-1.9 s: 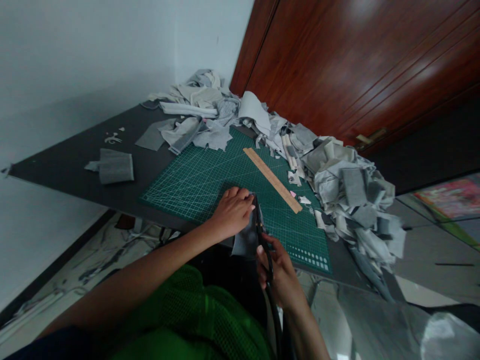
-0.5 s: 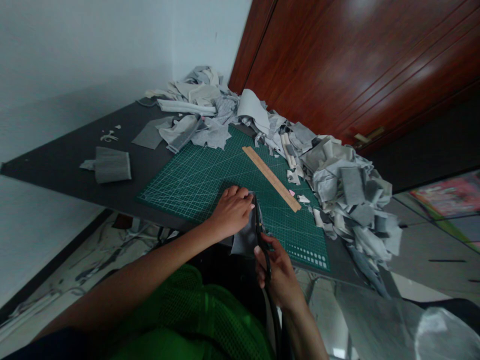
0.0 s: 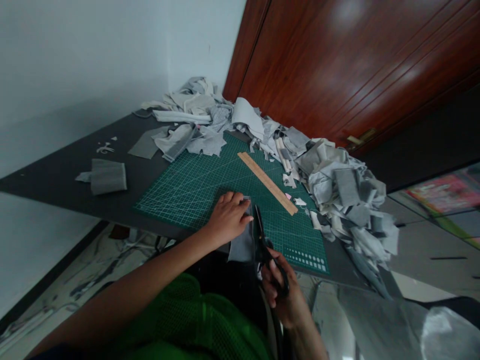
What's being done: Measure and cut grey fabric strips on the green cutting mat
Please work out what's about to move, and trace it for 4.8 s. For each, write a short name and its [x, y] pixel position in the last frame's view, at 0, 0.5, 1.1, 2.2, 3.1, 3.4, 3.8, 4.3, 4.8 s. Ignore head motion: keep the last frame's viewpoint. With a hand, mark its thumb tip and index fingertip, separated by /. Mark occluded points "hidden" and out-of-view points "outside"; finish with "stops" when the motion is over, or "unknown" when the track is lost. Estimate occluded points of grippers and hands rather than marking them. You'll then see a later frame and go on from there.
black scissors: [264, 246] [332, 276] [309, 266] [304, 180] [307, 176] stops
grey fabric strip: [242, 239] [244, 235] [233, 225] [248, 191] [267, 178] [267, 182] [262, 187] [262, 181] [270, 191]
left hand: [251, 217]/[250, 205] [252, 216]/[246, 197] [236, 205]/[224, 180] [237, 171]/[240, 166] [257, 161]/[247, 158] [262, 169]/[254, 166] [268, 178]/[263, 176] [269, 179]/[264, 173] [274, 188]/[269, 174]
right hand: [271, 260]/[266, 253] [329, 287]/[331, 281] [311, 272]/[307, 272] [290, 185]/[288, 180] [300, 172]/[293, 181] [287, 173]/[282, 181] [269, 180]/[263, 180] [268, 184]/[263, 175] [275, 180]/[272, 183]

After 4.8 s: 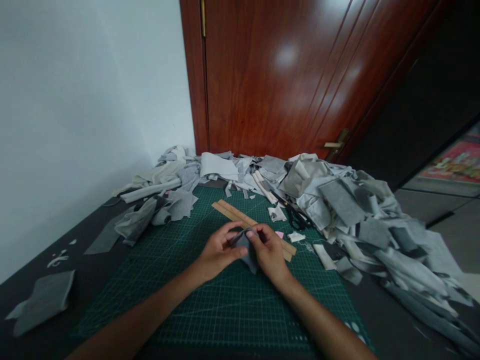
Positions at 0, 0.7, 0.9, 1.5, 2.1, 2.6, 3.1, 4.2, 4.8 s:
grey fabric strip: [247, 248] [243, 247] [241, 247] [239, 249] [240, 251] [239, 252] [243, 265] [240, 229] [229, 237]
left hand: [246, 246]/[244, 224] [243, 239]/[242, 235] [240, 235]/[237, 240] [238, 235]/[238, 229] [239, 236]/[237, 240] [238, 235]/[233, 241] [245, 242]/[242, 247] [226, 222]/[222, 227] [212, 226]/[217, 233]
right hand: [249, 232]/[249, 235] [254, 231]/[251, 235] [253, 232]/[251, 237] [252, 232]/[250, 238] [252, 231]/[248, 238] [247, 236]/[245, 238] [241, 240]/[240, 242] [260, 223]/[259, 225] [251, 248]/[239, 252]

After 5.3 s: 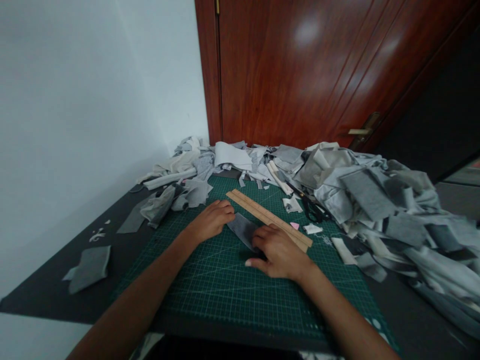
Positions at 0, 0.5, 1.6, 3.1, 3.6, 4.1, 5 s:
grey fabric strip: [245, 231] [246, 226] [254, 246] [248, 247] [246, 247] [246, 247] [255, 251]
left hand: [223, 219]/[230, 225] [238, 223]/[234, 225] [249, 241]/[255, 229] [246, 264]/[253, 227] [247, 268]/[252, 226] unknown
right hand: [246, 260]/[255, 251] [227, 284]/[236, 237] [261, 229]/[257, 237] [261, 265]/[250, 257] [254, 260]/[249, 264] [257, 260]/[252, 263] [260, 240]/[255, 243]

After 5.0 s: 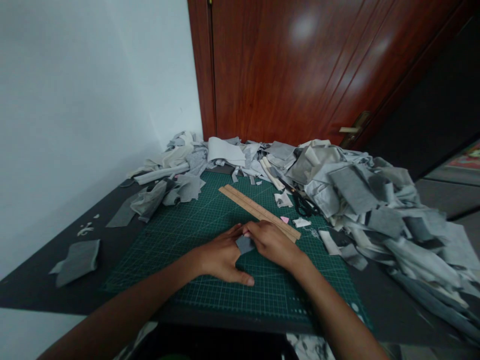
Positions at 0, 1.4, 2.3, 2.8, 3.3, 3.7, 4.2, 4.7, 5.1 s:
grey fabric strip: [245, 244] [241, 239] [241, 239] [249, 217] [251, 222] [246, 235] stops
left hand: [251, 289]/[263, 242] [238, 274]/[239, 257] [236, 200]/[241, 209] [250, 214]/[250, 218] [249, 217]/[250, 217] [250, 213]/[253, 216] [252, 215]/[254, 218] stops
right hand: [250, 233]/[245, 237] [244, 227]/[241, 229] [245, 228]/[238, 228] [259, 215]/[255, 212] [255, 212]/[254, 215] stops

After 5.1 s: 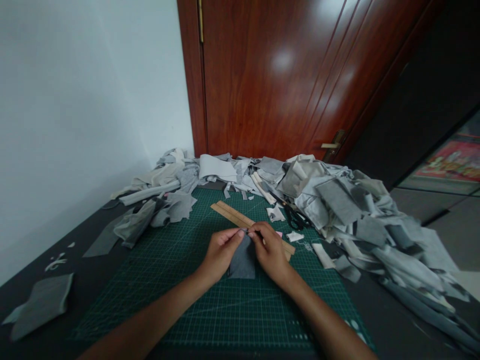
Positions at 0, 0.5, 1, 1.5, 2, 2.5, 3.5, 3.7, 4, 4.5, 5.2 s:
grey fabric strip: [243, 258] [244, 257] [244, 257] [245, 257] [245, 255] [242, 249] [248, 255] [248, 263] [245, 260] [236, 245] [226, 237]
left hand: [246, 232]/[250, 239] [246, 233]/[250, 236] [246, 232]/[250, 240] [249, 235]/[254, 235] [247, 233]/[250, 232] [243, 228]/[243, 226] [249, 235]/[249, 235] [254, 240]/[253, 233] [250, 234]/[253, 237] [234, 218]/[239, 224] [220, 209]/[226, 212]
right hand: [252, 232]/[247, 235] [252, 232]/[246, 234] [251, 235]/[249, 238] [250, 235]/[250, 239] [249, 236]/[248, 229] [253, 228]/[252, 234] [254, 232]/[249, 230] [252, 234]/[245, 232] [251, 235]/[246, 230] [239, 244]/[248, 228] [231, 268]/[227, 240]

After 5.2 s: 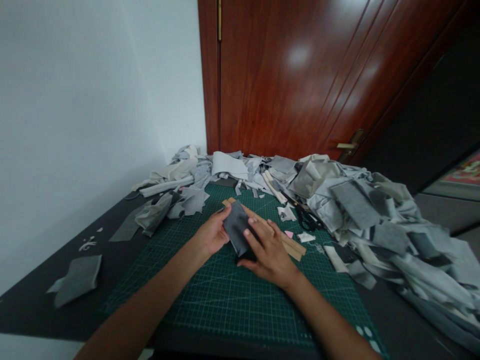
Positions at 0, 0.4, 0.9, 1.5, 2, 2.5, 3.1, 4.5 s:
grey fabric strip: [239, 231] [238, 232] [240, 233] [245, 249] [251, 250] [253, 250] [257, 248] [254, 241]
left hand: [233, 204]/[239, 208] [237, 209]/[242, 212] [244, 212]/[247, 219] [260, 233]/[258, 238] [264, 245]/[262, 243] [260, 234]/[262, 240] [267, 244]/[270, 241] [262, 233]/[265, 231]
right hand: [242, 261]/[240, 234] [247, 251]/[231, 245] [243, 261]/[234, 258] [249, 251]/[240, 247] [249, 245]/[253, 227] [251, 241]/[255, 233] [257, 237]/[258, 230] [265, 229]/[263, 232]

